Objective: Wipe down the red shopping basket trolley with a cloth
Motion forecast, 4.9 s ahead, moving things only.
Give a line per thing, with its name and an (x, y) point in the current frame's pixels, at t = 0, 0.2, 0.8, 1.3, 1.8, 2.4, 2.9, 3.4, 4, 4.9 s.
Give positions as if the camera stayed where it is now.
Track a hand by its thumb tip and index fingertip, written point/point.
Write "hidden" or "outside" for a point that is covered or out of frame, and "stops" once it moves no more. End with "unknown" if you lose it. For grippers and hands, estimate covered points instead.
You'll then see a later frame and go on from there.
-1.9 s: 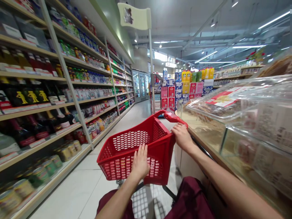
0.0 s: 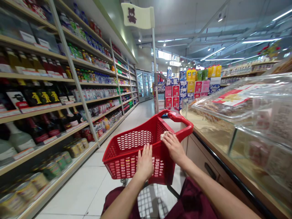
small white cloth: (163, 136) (177, 128) (168, 133) (165, 135) (165, 135) (173, 130) (176, 129) (180, 133) (172, 152) (167, 142)
right hand: (172, 141)/(165, 136) (179, 137)/(173, 131) (175, 140)/(168, 135) (172, 140)/(165, 136) (169, 141)/(163, 136) (174, 136)/(168, 132) (178, 135)/(172, 130) (184, 144)/(177, 137) (178, 158)/(170, 151) (172, 155)/(164, 147)

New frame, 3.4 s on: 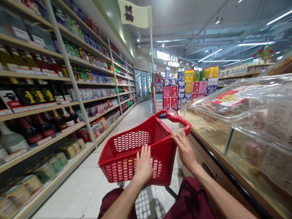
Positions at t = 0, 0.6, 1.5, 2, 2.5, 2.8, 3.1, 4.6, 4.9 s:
small white cloth: (178, 134) (170, 153) (166, 143) (150, 144) (131, 154) (119, 169) (117, 176) (159, 149) (164, 133)
left hand: (149, 166)/(149, 147) (148, 166)/(149, 147) (147, 165)/(148, 148) (136, 170)/(136, 153) (115, 176)/(116, 159) (104, 182)/(104, 165) (98, 188)/(98, 169) (141, 168)/(143, 150) (140, 168)/(143, 150)
right hand: (183, 145)/(175, 138) (177, 159)/(169, 152) (170, 156)/(162, 149) (154, 160)/(147, 153) (134, 168)/(128, 162) (119, 182)/(113, 175) (114, 185)/(110, 180) (164, 158)/(156, 152) (171, 143)/(163, 138)

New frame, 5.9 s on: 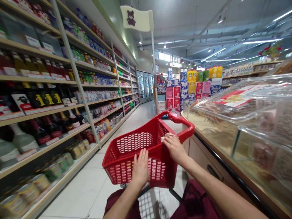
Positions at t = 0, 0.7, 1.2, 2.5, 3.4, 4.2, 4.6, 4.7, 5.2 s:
red shopping basket trolley: (146, 150) (147, 149) (147, 150) (154, 150) (154, 153) stops
small white cloth: (163, 139) (157, 137) hidden (114, 158) (132, 156) (137, 155) (129, 156) (136, 155) (144, 153)
left hand: (145, 169)/(147, 151) (148, 163)/(147, 149) unknown
right hand: (170, 141)/(165, 138) (159, 140)/(154, 137) (165, 140)/(164, 132) (170, 146)/(167, 142) (171, 148)/(167, 142) stops

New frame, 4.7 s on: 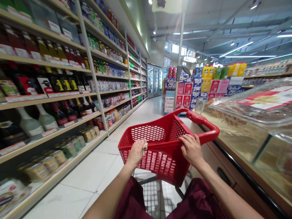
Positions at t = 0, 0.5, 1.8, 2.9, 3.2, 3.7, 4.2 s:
small white cloth: (145, 146) (153, 145) (140, 146) (144, 146) (133, 145) (137, 144) (147, 145)
left hand: (140, 148)/(143, 142) (149, 148)/(152, 142) (139, 148)/(142, 142) (139, 148)/(142, 142) (132, 148)/(135, 142) (134, 147)/(137, 141) (143, 148)/(146, 142)

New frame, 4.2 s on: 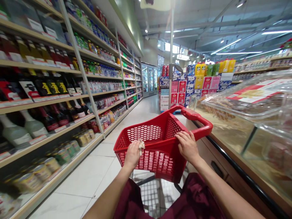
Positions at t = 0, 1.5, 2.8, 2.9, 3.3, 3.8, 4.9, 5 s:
small white cloth: (141, 145) (178, 133) (194, 122) (198, 122) (194, 123) (181, 129) (191, 125) (189, 126)
left hand: (138, 148)/(141, 142) (149, 157)/(149, 143) stops
right hand: (180, 142)/(174, 136) (180, 136)/(175, 132) (198, 125)/(192, 122) (199, 124)/(195, 121) (198, 129)/(192, 122) (190, 133)/(183, 128) (196, 133)/(189, 126) (195, 134)/(188, 126)

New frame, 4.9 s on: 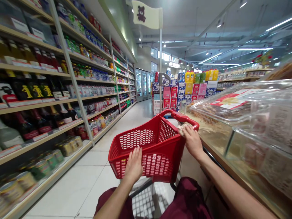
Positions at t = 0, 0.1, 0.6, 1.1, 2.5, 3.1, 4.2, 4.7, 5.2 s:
red shopping basket trolley: (150, 147) (150, 147) (151, 147) (151, 147) (147, 143) (149, 141) (148, 140) stops
small white cloth: (181, 130) (179, 131) (170, 135) (163, 139) (151, 142) (159, 150) (146, 155) (141, 156) (146, 154)
left hand: (139, 166)/(141, 149) (139, 166)/(141, 149) (139, 167)/(141, 149) (139, 166)/(141, 149) (134, 172)/(134, 155) (136, 168)/(136, 154) (136, 170)/(140, 155) (134, 170)/(138, 153) (133, 170)/(138, 154)
right hand: (186, 138)/(179, 130) (185, 138)/(179, 131) (178, 142)/(171, 134) (172, 145)/(164, 139) (153, 144)/(150, 141) (164, 157)/(158, 151) (149, 162)/(146, 155) (148, 163)/(143, 157) (150, 162)/(147, 155)

